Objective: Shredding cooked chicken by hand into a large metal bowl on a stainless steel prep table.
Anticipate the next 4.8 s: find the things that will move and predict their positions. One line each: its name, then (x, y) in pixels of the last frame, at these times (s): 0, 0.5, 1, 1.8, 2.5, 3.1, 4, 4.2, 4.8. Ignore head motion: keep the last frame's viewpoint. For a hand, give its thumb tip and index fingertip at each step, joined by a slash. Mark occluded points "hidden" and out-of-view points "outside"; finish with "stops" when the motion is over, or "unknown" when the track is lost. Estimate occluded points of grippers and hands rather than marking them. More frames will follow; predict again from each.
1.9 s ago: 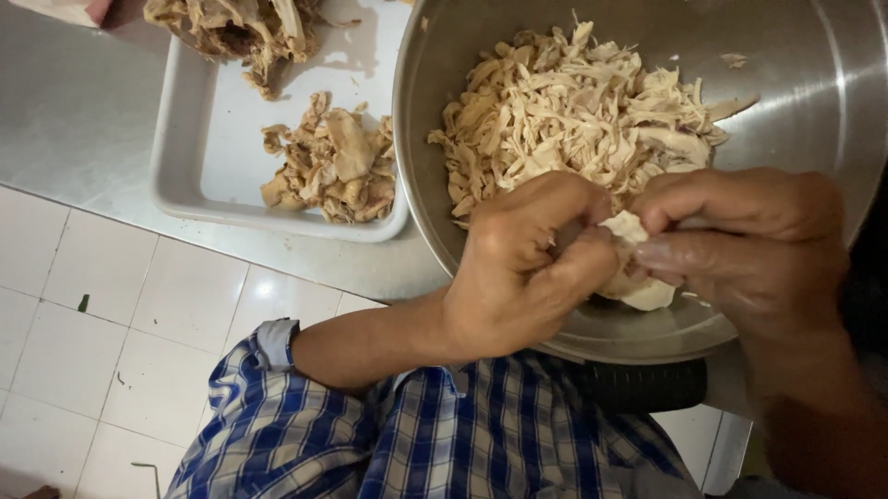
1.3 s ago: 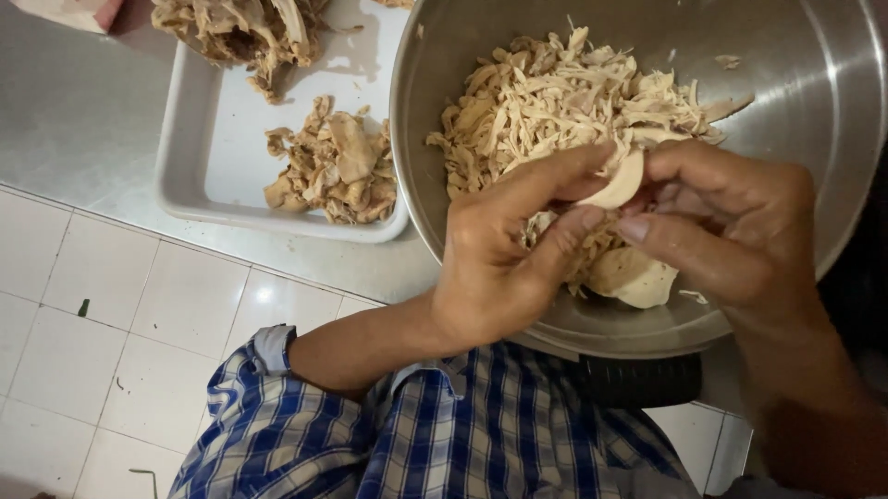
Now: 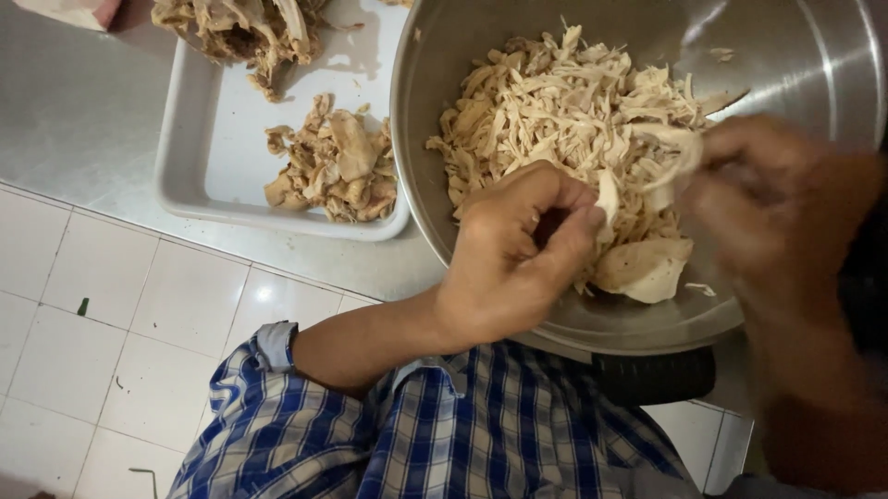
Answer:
small strip of cooked chicken: (606, 197) (620, 206) (546, 172) hidden hidden hidden hidden hidden hidden
large piece of cooked chicken breast: hidden hidden (565, 219) (579, 214) (615, 160) (549, 162) (592, 157) (584, 154) (624, 179)
left hand: (598, 213)/(590, 226) (592, 227)/(597, 236) (534, 175)/(535, 177) (543, 185)/(548, 179) (609, 218)/(620, 173) (543, 166)/(578, 164) (582, 190)/(593, 114) (587, 191)/(590, 98) (608, 221)/(603, 137)
right hand: (687, 169)/(675, 184) (640, 208)/(637, 231) (613, 177)/(614, 185) (591, 249)/(583, 200) (651, 179)/(630, 140) (647, 184)/(632, 177) (619, 166)/(628, 146) (609, 176)/(625, 166) (617, 194)/(615, 174)

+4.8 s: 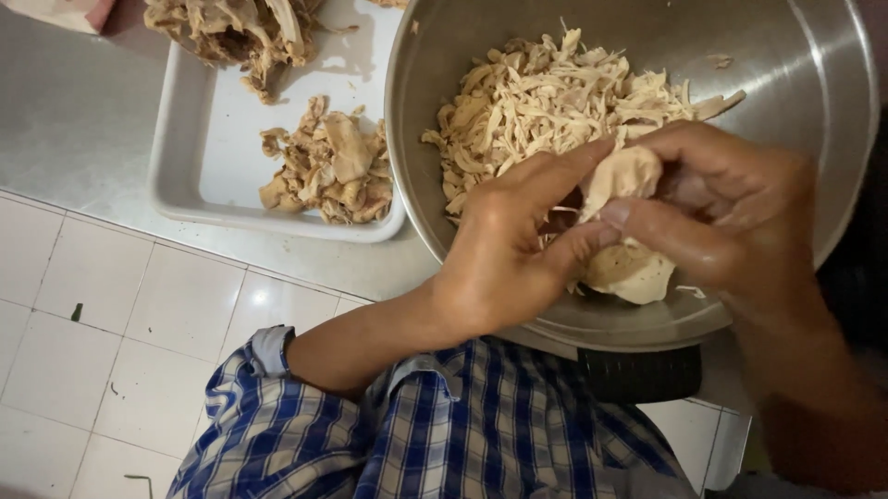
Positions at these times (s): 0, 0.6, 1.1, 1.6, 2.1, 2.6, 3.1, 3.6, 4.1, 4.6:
large piece of cooked chicken breast: (622, 180) (636, 184) (618, 208) (598, 176) (593, 192) (581, 204) (555, 199) (573, 213) (563, 199) (567, 197)
left hand: (605, 222)/(600, 138) (613, 235)/(610, 193) (579, 216)/(586, 231) (570, 209)/(573, 173) (608, 212)/(599, 208) (608, 224)/(601, 204) (578, 202)/(563, 242) (598, 222)/(592, 244) (582, 203)/(566, 231) (585, 205)/(591, 186)
right hand: (614, 195)/(612, 175) (626, 210)/(615, 191) (607, 226)/(596, 224) (650, 206)/(625, 154) (622, 205)/(627, 167) (627, 191)/(613, 196) (678, 167)/(662, 193) (624, 199)/(620, 209) (690, 168)/(662, 173) (623, 196)/(617, 200)

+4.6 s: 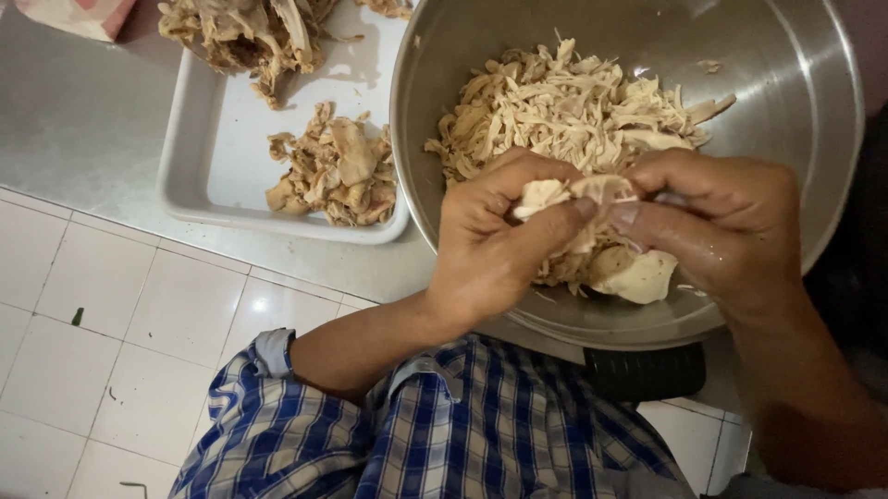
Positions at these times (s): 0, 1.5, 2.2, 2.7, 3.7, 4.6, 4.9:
large piece of cooked chicken breast: (566, 197) (580, 205) (569, 200) (573, 220) (570, 221) (575, 211) (570, 208)
left hand: (583, 206)/(589, 188) (595, 223)/(610, 172) (596, 216)/(595, 181) (595, 228)/(589, 220) (609, 237)/(610, 226) (603, 231)/(614, 208) (600, 218)/(605, 201)
right hand: (620, 199)/(614, 202) (670, 186)/(653, 190) (615, 206)/(609, 182) (608, 223)/(602, 232) (615, 224)/(601, 237) (617, 206)/(613, 206) (616, 216)/(611, 217)

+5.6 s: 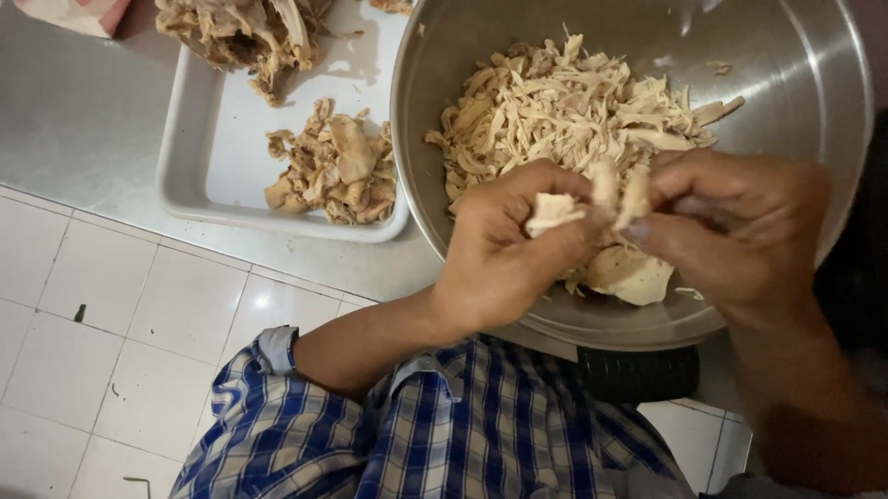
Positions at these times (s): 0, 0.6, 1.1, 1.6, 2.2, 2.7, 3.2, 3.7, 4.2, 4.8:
large piece of cooked chicken breast: (569, 208) (550, 207) (574, 224) (570, 207) (569, 207) (564, 203) (561, 216) (544, 175) (510, 164) (489, 152)
left hand: (594, 222)/(602, 211) (586, 218)/(591, 220) (600, 233)/(602, 228) (591, 222)/(598, 202) (589, 222)/(594, 222) (593, 213)/(606, 215) (593, 228)/(595, 229) (587, 174)/(588, 191) (557, 161)/(534, 174) (519, 129)/(537, 140)
right hand: (629, 206)/(633, 216) (699, 239)/(687, 233) (624, 214)/(619, 222) (606, 211)/(609, 209) (609, 220)/(607, 226) (653, 180)/(640, 179) (642, 184)/(638, 187) (682, 157)/(676, 142) (610, 211)/(608, 214) (555, 222)/(544, 177)

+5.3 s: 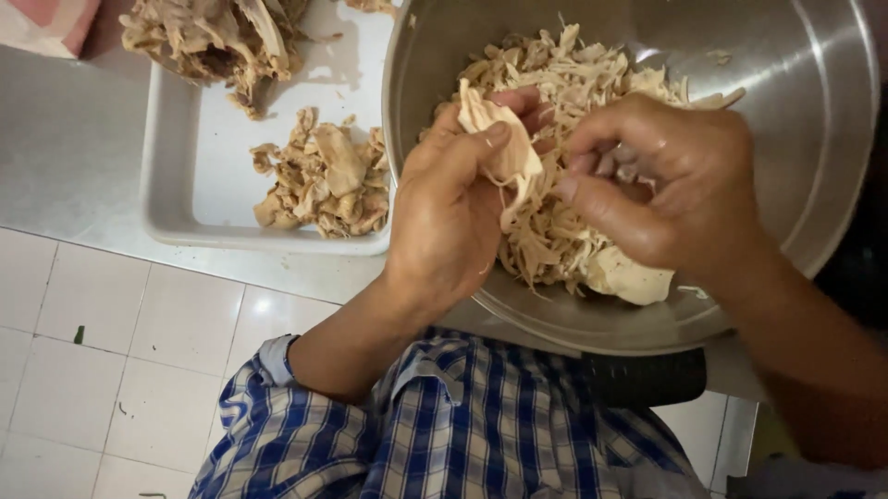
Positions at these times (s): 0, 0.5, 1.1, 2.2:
large piece of cooked chicken breast: (502, 146) (556, 163) (556, 135) (577, 171)
left hand: (500, 138)/(523, 98) (564, 174)/(576, 127) (559, 174)/(569, 115) (584, 197)/(582, 153)
right hand: (567, 160)/(570, 162) (594, 166)/(594, 186) (593, 153)/(593, 148) (589, 200)/(583, 188)

